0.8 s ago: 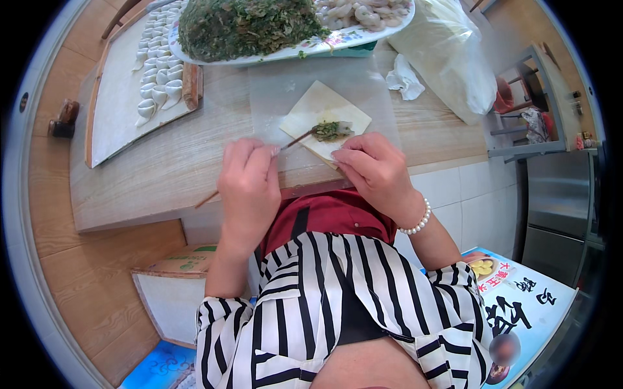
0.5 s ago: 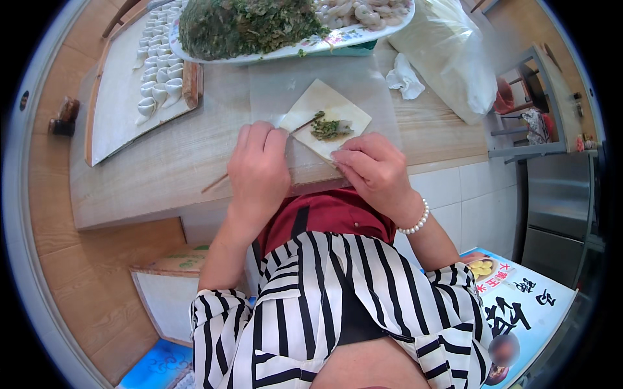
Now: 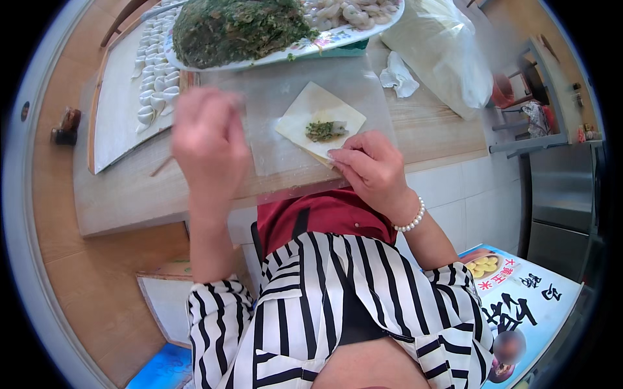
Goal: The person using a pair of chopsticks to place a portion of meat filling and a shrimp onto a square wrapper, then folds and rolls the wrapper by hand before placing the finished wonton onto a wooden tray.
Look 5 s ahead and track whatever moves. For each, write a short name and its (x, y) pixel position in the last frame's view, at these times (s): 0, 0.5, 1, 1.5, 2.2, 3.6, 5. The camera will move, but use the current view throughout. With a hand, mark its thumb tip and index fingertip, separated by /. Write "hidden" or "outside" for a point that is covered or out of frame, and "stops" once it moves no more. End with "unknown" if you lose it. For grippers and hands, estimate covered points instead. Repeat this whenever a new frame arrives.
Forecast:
thin wooden filling stick: (201, 137) (260, 132) (263, 143) (266, 129) (259, 144) (225, 128) (208, 177)
wonton wrapper with greens and shrimp filling: (320, 125) (320, 121) (314, 118) (311, 111) (361, 79) (285, 127) (235, 147)
left hand: (235, 106)/(240, 100) (279, 130)/(283, 124) (284, 139)/(290, 131) (277, 129)/(279, 119) (270, 146)/(274, 142) (260, 110)/(259, 112) (218, 147)/(231, 146)
right hand: (338, 159)/(334, 153) (333, 152)/(336, 147) (317, 113)/(327, 108) (329, 92)/(334, 79) (327, 103)/(332, 75) (303, 147)/(294, 146) (222, 126)/(230, 124)

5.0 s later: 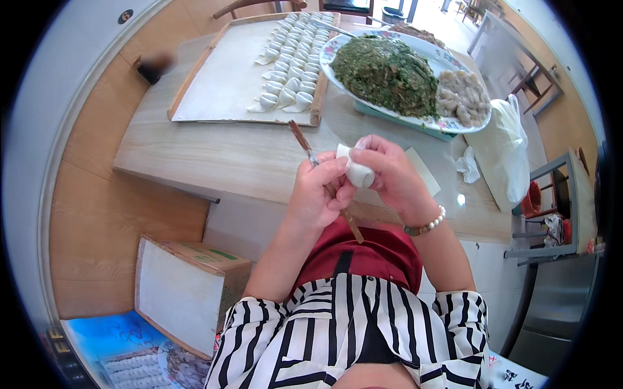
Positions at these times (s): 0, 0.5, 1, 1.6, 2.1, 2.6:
thin wooden filling stick: (324, 180) (229, 64) (250, 62) (231, 53) (385, 67) (381, 79)
wonton wrapper with greens and shrimp filling: (355, 168) (250, 73) (270, 68) (252, 73) hidden hidden
left hand: (347, 162)/(355, 166) (245, 68)/(243, 71) (260, 61)/(253, 65) (236, 47)/(235, 59) (411, 89)/(420, 85) (402, 96)/(402, 99)
right hand: (355, 147)/(355, 150) (451, 196)/(456, 180) (447, 202)/(452, 189) (430, 200)/(434, 188) (412, 212)/(413, 204) (408, 214)/(412, 206)

